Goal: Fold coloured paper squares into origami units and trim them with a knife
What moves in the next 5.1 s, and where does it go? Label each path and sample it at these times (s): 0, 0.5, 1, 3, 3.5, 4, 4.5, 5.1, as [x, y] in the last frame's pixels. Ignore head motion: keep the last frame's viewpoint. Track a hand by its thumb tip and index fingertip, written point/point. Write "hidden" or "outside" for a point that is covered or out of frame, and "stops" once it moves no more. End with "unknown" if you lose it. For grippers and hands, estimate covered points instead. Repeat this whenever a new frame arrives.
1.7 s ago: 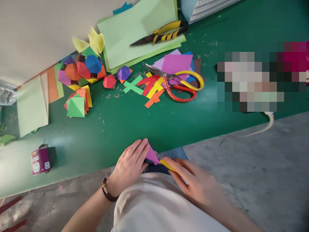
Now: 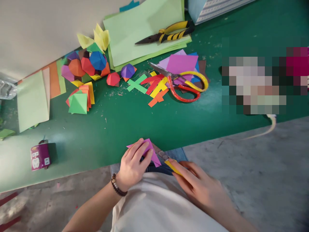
magenta paper square (first sheet): [146, 151] [145, 151] [119, 134] [109, 102] stops
yellow utility knife: [176, 169] [186, 163] [150, 117] [154, 120] stops
scissors with red and yellow handles: [181, 81] [181, 81] [181, 81] [157, 128] [157, 127] [155, 126] [156, 126] [160, 123]
left hand: [147, 155]/[154, 152] [146, 156]/[153, 152] [116, 138]/[121, 132] [121, 109]/[122, 105] [124, 110]/[121, 106] stops
right hand: [179, 172]/[170, 162] [186, 166]/[178, 153] [153, 121]/[146, 113] [147, 138]/[148, 123] [144, 139]/[147, 127] [141, 137]/[146, 127] [139, 135]/[146, 128] [142, 134]/[149, 127]

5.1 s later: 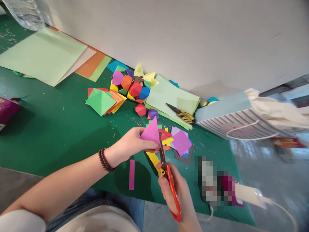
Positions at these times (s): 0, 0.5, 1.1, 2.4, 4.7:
magenta paper square (first sheet): [152, 132] [152, 133] [152, 137] [143, 133] [101, 97]
narrow magenta paper strip: [132, 175] [132, 175] [132, 175] [132, 175] [131, 141]
scissors with red and yellow handles: [167, 173] [178, 161] [175, 149] stops
left hand: [161, 147]/[161, 142] [164, 147]/[161, 146] [165, 151]/[161, 149] [150, 140]/[153, 130] [128, 155]/[136, 142]
right hand: [158, 175]/[156, 169] [168, 160]/[170, 154] [173, 147]/[169, 141] [165, 123]/[161, 133] unknown

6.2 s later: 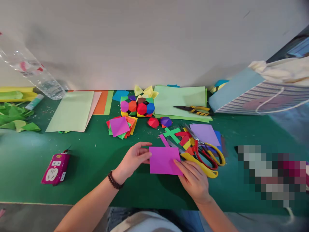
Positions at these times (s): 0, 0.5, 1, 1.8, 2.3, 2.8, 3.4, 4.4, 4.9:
magenta paper rectangle (second sheet): [165, 160] [157, 170] [159, 173] [159, 174] [159, 175] [159, 176] [165, 173] stops
left hand: [153, 151]/[153, 145] [145, 176]/[151, 168] [155, 186]/[156, 174] [151, 183]/[160, 174] [152, 183]/[160, 174] [156, 185]/[159, 174] [161, 194]/[167, 186] [162, 190]/[164, 177] [163, 192]/[164, 177]
right hand: [181, 168]/[176, 160] [175, 174]/[165, 173] [169, 174]/[170, 173] [170, 187]/[164, 174] [168, 188]/[162, 175] [168, 185]/[162, 174] [173, 179]/[168, 168] [168, 178]/[163, 167] [168, 177]/[163, 166]

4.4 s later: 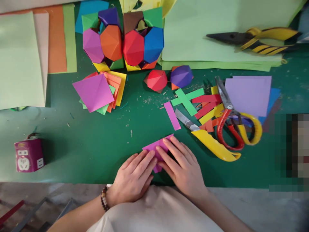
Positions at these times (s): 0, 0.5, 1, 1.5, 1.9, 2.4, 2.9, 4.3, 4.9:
right hand: [161, 159]/[156, 148] [161, 159]/[156, 148] [162, 159]/[156, 146] [173, 151]/[166, 146] [175, 145]/[171, 144] [181, 137]/[179, 134] [174, 138]/[172, 139] [169, 165]/[164, 167] [177, 138]/[173, 138]

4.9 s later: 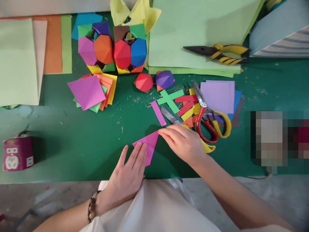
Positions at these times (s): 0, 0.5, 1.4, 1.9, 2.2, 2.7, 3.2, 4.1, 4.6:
magenta paper rectangle (second sheet): [148, 146] [150, 145] [147, 154] [150, 162] [150, 160] [155, 161] [157, 169] [148, 165] [151, 168]
left hand: [145, 171]/[147, 152] [145, 172]/[146, 153] [135, 159]/[131, 147] [141, 158]/[137, 152] [137, 153]/[136, 152] [145, 153]/[143, 155] [146, 153]/[146, 153] [146, 158]/[143, 153] [149, 159]/[139, 149]
right hand: [162, 133]/[159, 134] [154, 165]/[151, 166] [163, 161]/[157, 159] [162, 159]/[162, 144] [167, 159]/[153, 158] [155, 154]/[155, 152] [158, 156]/[152, 160] [154, 158]/[156, 162] [154, 157]/[155, 163]

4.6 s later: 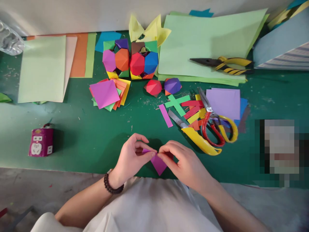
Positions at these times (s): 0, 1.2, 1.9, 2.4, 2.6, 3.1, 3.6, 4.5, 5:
magenta paper rectangle (second sheet): [158, 162] [154, 160] [152, 153] [150, 152] [157, 149] [158, 152] [154, 134] [137, 119] [138, 121]
narrow magenta paper strip: [166, 115] [166, 115] [166, 115] [166, 115] [166, 115] [166, 115] [166, 115] [166, 115] [151, 127]
yellow utility knife: [196, 138] [196, 138] [196, 138] [196, 138] [196, 138] [196, 138] [196, 138] [192, 135] [177, 145]
left hand: [156, 153]/[147, 144] [147, 141]/[146, 135] [151, 144]/[149, 148] [151, 153]/[150, 153] [147, 158]/[147, 160] [144, 162]/[147, 166] [163, 129]/[155, 135] [141, 111]/[139, 116] [141, 113]/[138, 121]
right hand: [161, 152]/[162, 158] [160, 151]/[159, 156] [158, 150]/[158, 154] [162, 153]/[158, 156] [167, 156]/[159, 157] [170, 155]/[166, 161] [168, 134]/[166, 140] [190, 139]/[195, 132] [179, 146]/[177, 140]

